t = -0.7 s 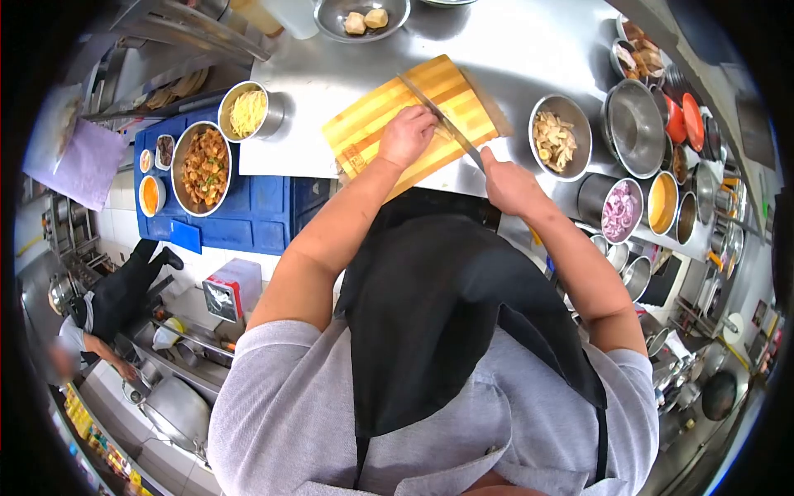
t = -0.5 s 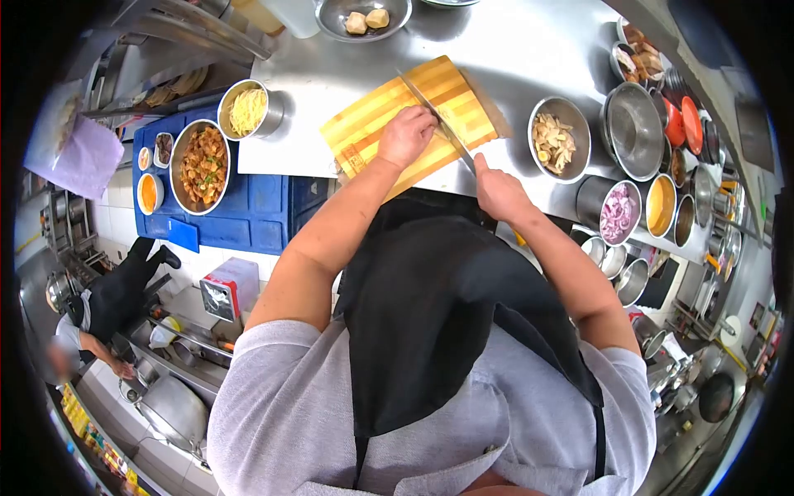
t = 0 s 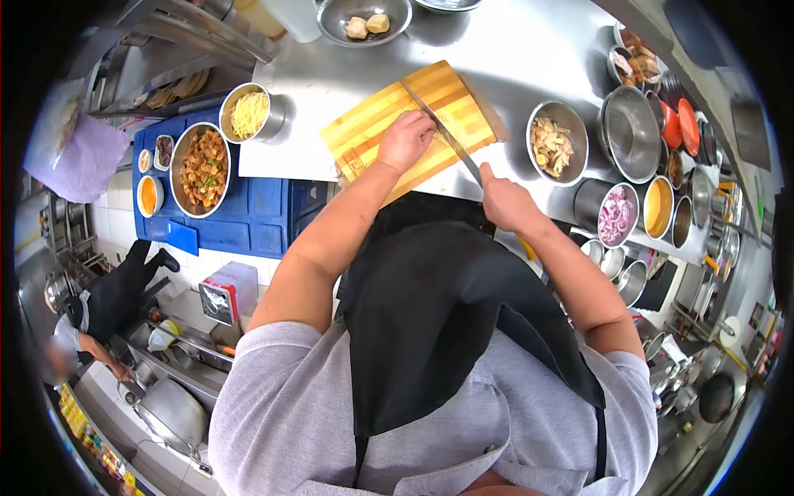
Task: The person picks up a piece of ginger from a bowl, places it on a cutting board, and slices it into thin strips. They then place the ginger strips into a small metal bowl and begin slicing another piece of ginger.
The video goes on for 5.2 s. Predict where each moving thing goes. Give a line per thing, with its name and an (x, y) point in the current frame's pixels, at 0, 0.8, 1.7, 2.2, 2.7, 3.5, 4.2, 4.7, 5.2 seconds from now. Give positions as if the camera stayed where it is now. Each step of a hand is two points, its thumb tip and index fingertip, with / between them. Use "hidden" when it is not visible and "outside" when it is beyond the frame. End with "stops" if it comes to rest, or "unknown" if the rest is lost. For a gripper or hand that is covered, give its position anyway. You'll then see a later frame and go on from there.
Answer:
right hand: (493, 193)/(488, 179) (488, 190)/(482, 173) (489, 193)/(483, 177) (487, 190)/(481, 174) (483, 194)/(479, 177) (479, 192)/(476, 175) (483, 183)/(479, 164) (491, 194)/(486, 173) (496, 189)/(492, 172)

